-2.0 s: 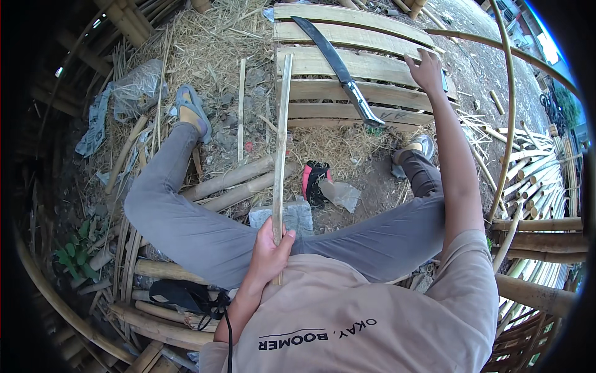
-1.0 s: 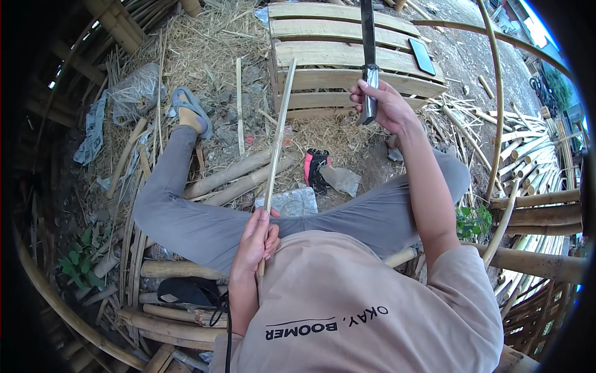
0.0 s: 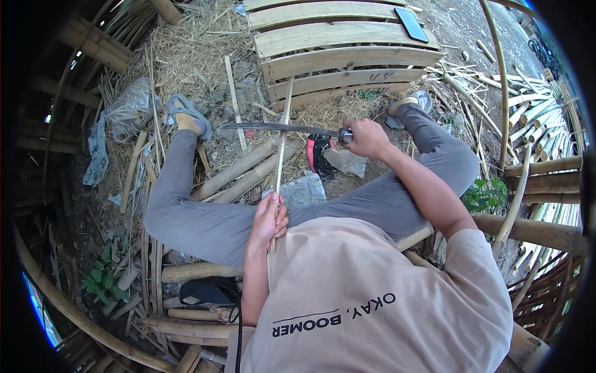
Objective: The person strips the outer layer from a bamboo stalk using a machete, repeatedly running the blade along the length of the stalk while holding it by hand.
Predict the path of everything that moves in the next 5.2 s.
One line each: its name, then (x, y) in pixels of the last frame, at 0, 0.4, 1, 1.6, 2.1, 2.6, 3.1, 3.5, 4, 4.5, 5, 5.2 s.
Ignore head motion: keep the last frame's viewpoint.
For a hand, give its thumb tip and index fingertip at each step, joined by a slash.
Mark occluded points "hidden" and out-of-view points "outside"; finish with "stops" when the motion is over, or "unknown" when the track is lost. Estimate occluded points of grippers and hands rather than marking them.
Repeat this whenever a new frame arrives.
machete with dark curved blade: (296, 129) (290, 126) (303, 104) (295, 120) (312, 94) (288, 126) (288, 126) (296, 109) (296, 115) (306, 102) (300, 102) (302, 107)
right hand: (346, 142)/(348, 133) (341, 140)/(348, 134) (354, 124)/(358, 118) (346, 129)/(350, 122) (360, 117)/(365, 112) (343, 131)/(345, 123) (343, 130)/(347, 123) (348, 123)/(352, 117) (349, 122)/(352, 117) stops

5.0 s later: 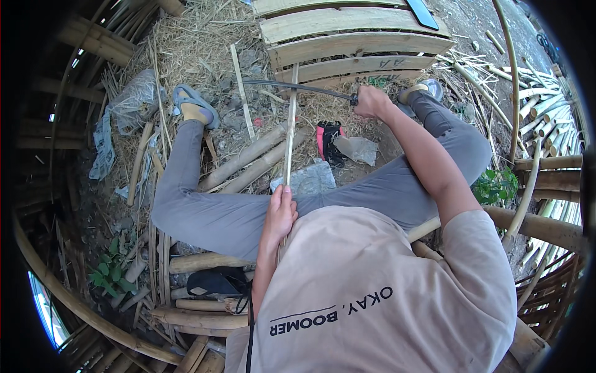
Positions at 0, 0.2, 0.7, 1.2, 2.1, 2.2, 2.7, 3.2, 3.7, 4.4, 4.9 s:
machete with dark curved blade: (307, 89) (309, 94) (305, 104) (300, 107) (296, 108) (305, 93) (292, 113) (296, 112) (308, 84) (312, 87) (285, 119)
right hand: (361, 105)/(364, 99) (363, 108)/(364, 102) (359, 109)/(362, 102) (357, 113)/(359, 108) (352, 112)/(354, 105) (359, 106)/(362, 100) (349, 116)/(351, 108) (353, 117)/(355, 112) (359, 105)/(362, 101) (360, 105)/(362, 102) (341, 120)/(343, 114)

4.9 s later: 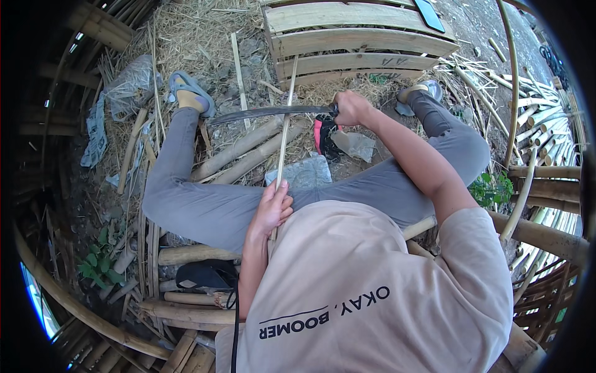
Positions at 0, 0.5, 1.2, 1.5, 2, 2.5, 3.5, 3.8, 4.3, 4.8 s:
machete with dark curved blade: (284, 110) (284, 92) (304, 79) (285, 104) (294, 88) (306, 85) (299, 75) (311, 54) stops
long pale bamboo strip: (283, 146) (285, 145) (287, 146) (287, 145) (288, 146) (288, 148) (285, 136) (286, 136) (292, 131) (295, 133)
left hand: (285, 180)/(287, 191) (287, 180)/(290, 190) (290, 182)/(292, 188) (291, 183)/(291, 190) (293, 187)/(290, 193) (288, 206)/(282, 206) (290, 210)/(283, 212) (288, 209)/(281, 210) (288, 212)/(280, 213) (288, 212)/(279, 215)
right hand: (342, 115)/(344, 109) (338, 116)/(344, 112) (359, 101)/(362, 97) (345, 109)/(347, 104) (353, 104)/(356, 98) (359, 99)/(363, 92) (363, 91)/(364, 86) (370, 83)/(372, 80) stops

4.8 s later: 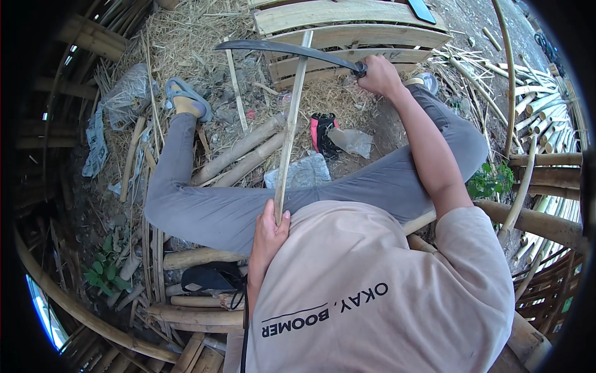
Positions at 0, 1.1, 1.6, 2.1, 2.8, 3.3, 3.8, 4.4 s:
machete with dark curved blade: (300, 50) (295, 45) (292, 46) (287, 77) (276, 115) (287, 70) (265, 115) (292, 62)
long pale bamboo strip: (290, 133) (274, 128) (281, 128) (278, 133) (279, 135) (277, 135) (272, 137) (277, 140)
right hand: (362, 77)/(366, 73) (361, 80)/(363, 75) (359, 80)/(360, 76) (356, 88)/(351, 76) (348, 101)/(345, 95) (352, 93)/(354, 86) (332, 114)/(336, 107) (351, 89)/(353, 85)

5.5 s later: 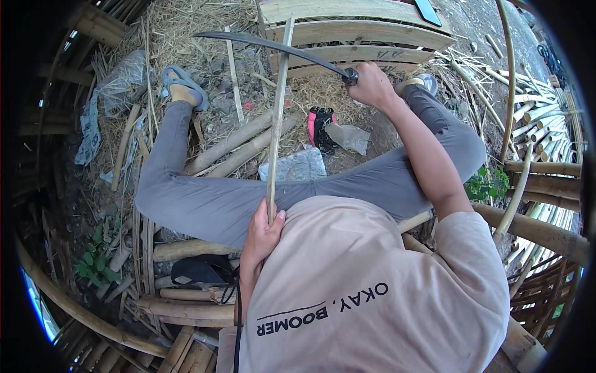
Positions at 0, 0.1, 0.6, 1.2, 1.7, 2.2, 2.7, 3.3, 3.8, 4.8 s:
machete with dark curved blade: (284, 48) (297, 44) (295, 40) (299, 49) (269, 109) (263, 104) (278, 93) (275, 97) (310, 30) (288, 68)
left hand: (284, 212)/(275, 214) (285, 213)/(275, 214) (284, 213)/(275, 215) (282, 212)/(274, 213) (282, 206)/(274, 207) (279, 198)/(271, 201) (283, 207)/(274, 208) (285, 204)/(275, 206) (286, 214)/(275, 216) (287, 210)/(278, 211)
right hand: (355, 83)/(358, 79) (360, 79)/(362, 75) (362, 77)/(365, 73) (358, 84)/(359, 81) (341, 109)/(338, 100) (340, 112)/(340, 106) (348, 99)/(345, 89) (350, 97)/(346, 88) (367, 73)/(370, 66) (357, 91)/(357, 86)

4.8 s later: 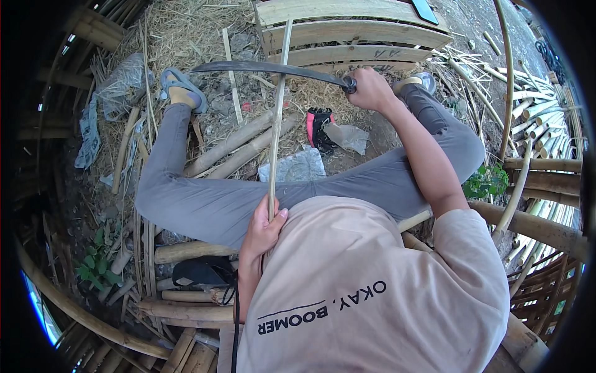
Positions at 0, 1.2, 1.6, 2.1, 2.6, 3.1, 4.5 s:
machete with dark curved blade: (284, 69) (287, 70) (301, 41) (310, 36) (294, 71) (284, 70) (288, 102)
long pale bamboo strip: (277, 126) (281, 126) (286, 128) (290, 124) (283, 129) (286, 119) (280, 164)
left hand: (286, 211)/(277, 212) (286, 207)/(277, 208) (286, 209)/(277, 210) (289, 202)/(280, 203) (289, 203)/(281, 203) (290, 197)/(281, 198) (256, 172)/(244, 169)
right hand: (354, 91)/(354, 86) (355, 91)/(357, 87) (361, 79)/(366, 77) (365, 75)/(368, 76) (356, 88)/(359, 85) (355, 82)/(357, 78) (417, 5)/(441, 12)

